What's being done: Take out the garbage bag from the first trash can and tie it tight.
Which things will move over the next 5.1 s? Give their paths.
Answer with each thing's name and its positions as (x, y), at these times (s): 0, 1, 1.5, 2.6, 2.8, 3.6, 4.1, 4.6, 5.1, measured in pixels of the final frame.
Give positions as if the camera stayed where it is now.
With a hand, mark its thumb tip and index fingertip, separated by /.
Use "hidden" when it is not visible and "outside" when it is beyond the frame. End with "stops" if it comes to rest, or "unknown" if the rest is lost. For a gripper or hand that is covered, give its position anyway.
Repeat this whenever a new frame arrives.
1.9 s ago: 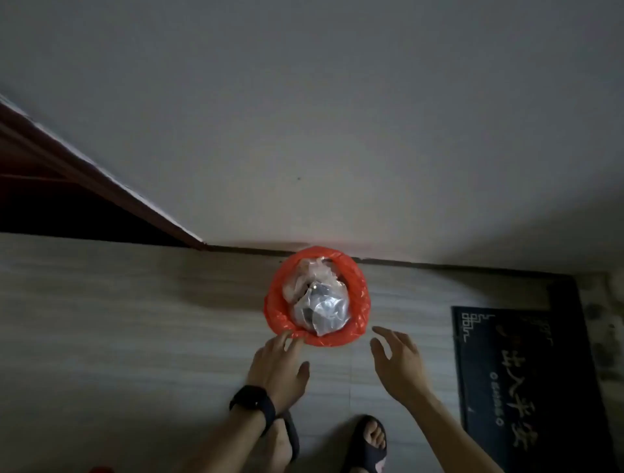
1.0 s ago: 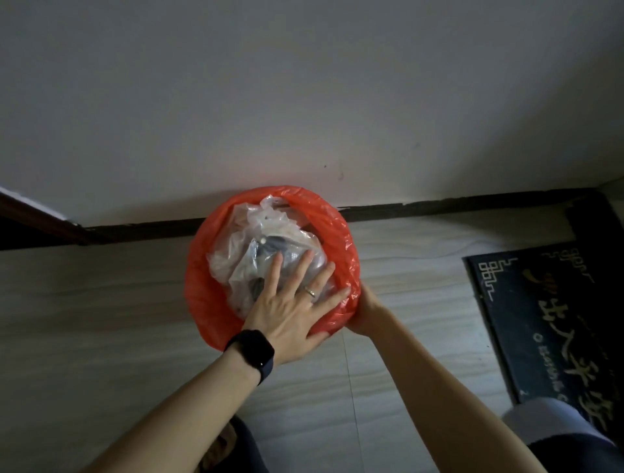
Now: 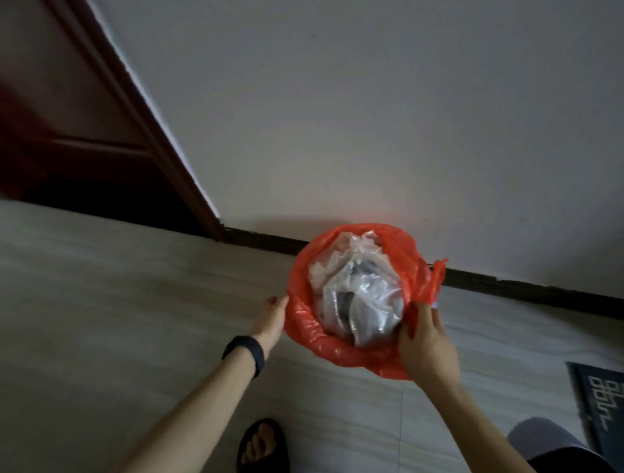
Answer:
red plastic garbage bag: (359, 299) (358, 291) (367, 286) (367, 299) (363, 300) (378, 285) (397, 255) (468, 217) (296, 259)
left hand: (286, 291)/(288, 300) (276, 216)/(277, 230) (327, 177)/(334, 201) (360, 184)/(346, 179) (368, 184)/(353, 186) (332, 329)/(318, 304) (323, 329)/(319, 322) (324, 326)/(308, 315) (205, 250)/(209, 251)
right hand: (404, 325)/(412, 304) (433, 266)/(463, 242) (421, 217)/(413, 220) (330, 229)/(366, 234) (332, 217)/(363, 224) (376, 172)/(365, 160) (535, 38)/(494, 79) outside outside

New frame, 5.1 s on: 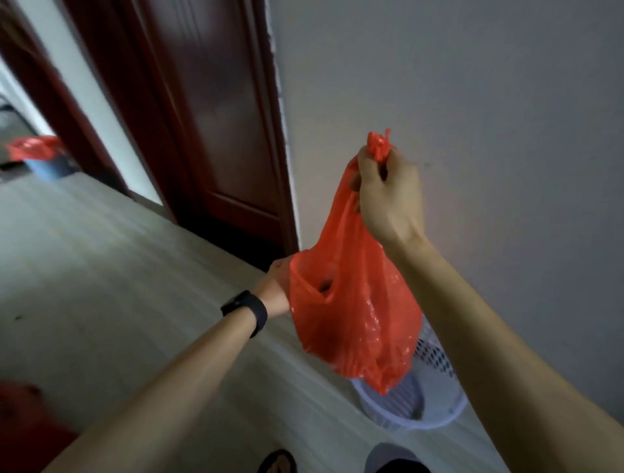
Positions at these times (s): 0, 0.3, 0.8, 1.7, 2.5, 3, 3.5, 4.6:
red plastic garbage bag: (355, 297) (260, 311) (228, 386) (208, 362) (231, 381) (233, 377) (232, 376) (231, 390)
left hand: (305, 282)/(306, 283) (218, 281)/(206, 239) (246, 354)/(244, 318) (237, 295)/(218, 312) (211, 342)/(218, 345) (203, 336)/(209, 342) (210, 334)/(219, 340) (218, 345)/(226, 349)
right hand: (370, 142)/(356, 170) (247, 192)/(243, 209) (227, 329)/(238, 344) (225, 322)/(245, 297) (262, 333)/(256, 340) (235, 366)/(259, 338) (235, 350)/(245, 346) (266, 334)/(256, 343)

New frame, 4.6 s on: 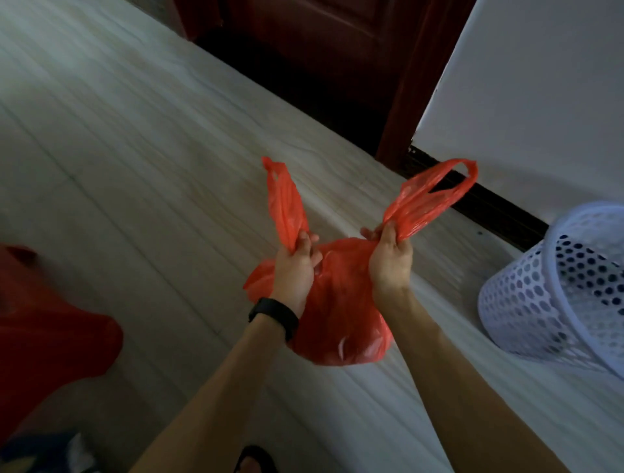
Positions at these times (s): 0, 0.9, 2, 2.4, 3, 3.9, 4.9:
red plastic garbage bag: (331, 300) (342, 309) (340, 314) (338, 312) (342, 315) (347, 315) (346, 310)
left hand: (304, 231)/(317, 238) (349, 248)/(344, 229) (352, 240)/(355, 261) (354, 225)/(360, 258) (350, 228)/(353, 241) (285, 280)/(290, 273) (330, 269)/(324, 261)
right hand: (390, 223)/(372, 236) (352, 249)/(345, 258) (361, 269)/(362, 258) (365, 251)/(365, 245) (359, 248)/(355, 245) (421, 276)/(432, 306) (381, 289)/(366, 308)

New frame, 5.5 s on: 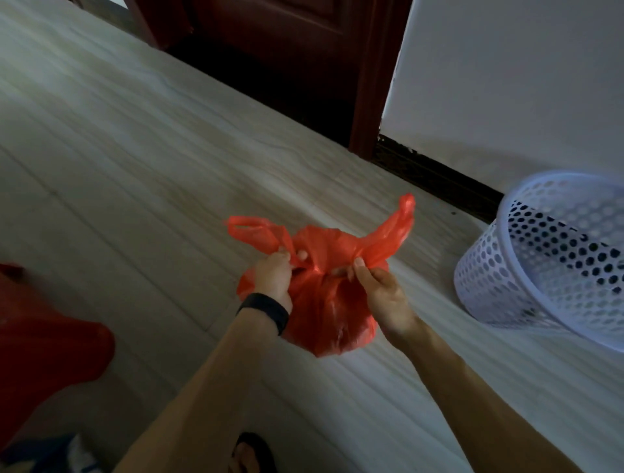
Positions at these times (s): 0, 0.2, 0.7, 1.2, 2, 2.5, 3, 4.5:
red plastic garbage bag: (320, 290) (328, 292) (329, 293) (330, 294) (331, 292) (331, 292) (332, 291) (333, 286)
left hand: (290, 249)/(299, 254) (316, 228)/(327, 252) (331, 236)/(333, 240) (353, 244)/(357, 235) (330, 249)/(333, 257) (351, 251)/(342, 255) (353, 241)/(351, 246) (372, 292)/(360, 255)
right hand: (352, 260)/(347, 284) (361, 235)/(351, 260) (346, 238)/(341, 248) (358, 217)/(349, 239) (357, 252)/(356, 253) (360, 257)/(367, 241) (353, 241)/(360, 240) (416, 226)/(400, 237)

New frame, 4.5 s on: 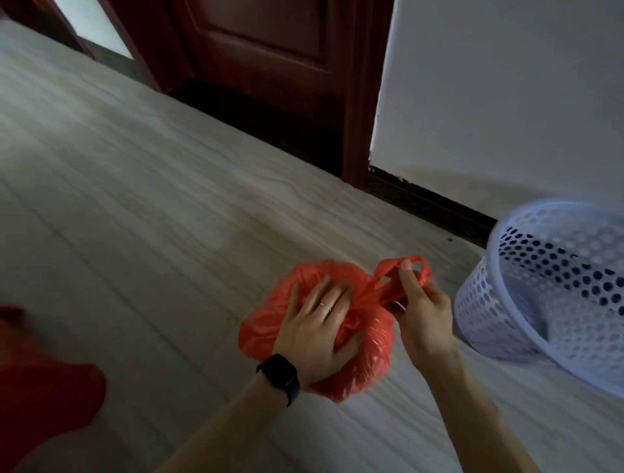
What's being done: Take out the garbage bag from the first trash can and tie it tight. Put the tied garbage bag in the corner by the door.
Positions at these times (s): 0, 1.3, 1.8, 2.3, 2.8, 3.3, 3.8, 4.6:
red plastic garbage bag: (320, 327) hidden hidden hidden hidden hidden outside hidden

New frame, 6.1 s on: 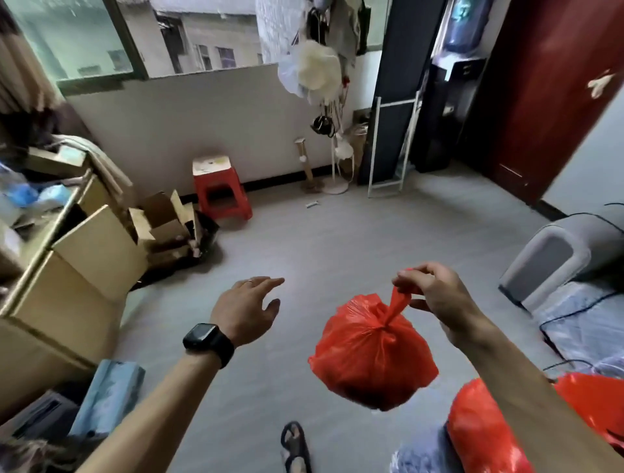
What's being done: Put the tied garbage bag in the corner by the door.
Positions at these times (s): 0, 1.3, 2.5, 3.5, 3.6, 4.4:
red plastic garbage bag: (374, 352) (511, 128) (616, 123) (602, 186) (597, 193) (595, 194)
left hand: (277, 299)/(282, 277) (478, 105)/(486, 102) (600, 99)/(607, 98) (620, 147)/outside (618, 150)/outside (611, 150)/outside
right hand: (399, 270)/(397, 276) (540, 108)/(540, 105) outside (613, 185)/(609, 188) (610, 190)/(602, 199) (600, 194)/(593, 199)

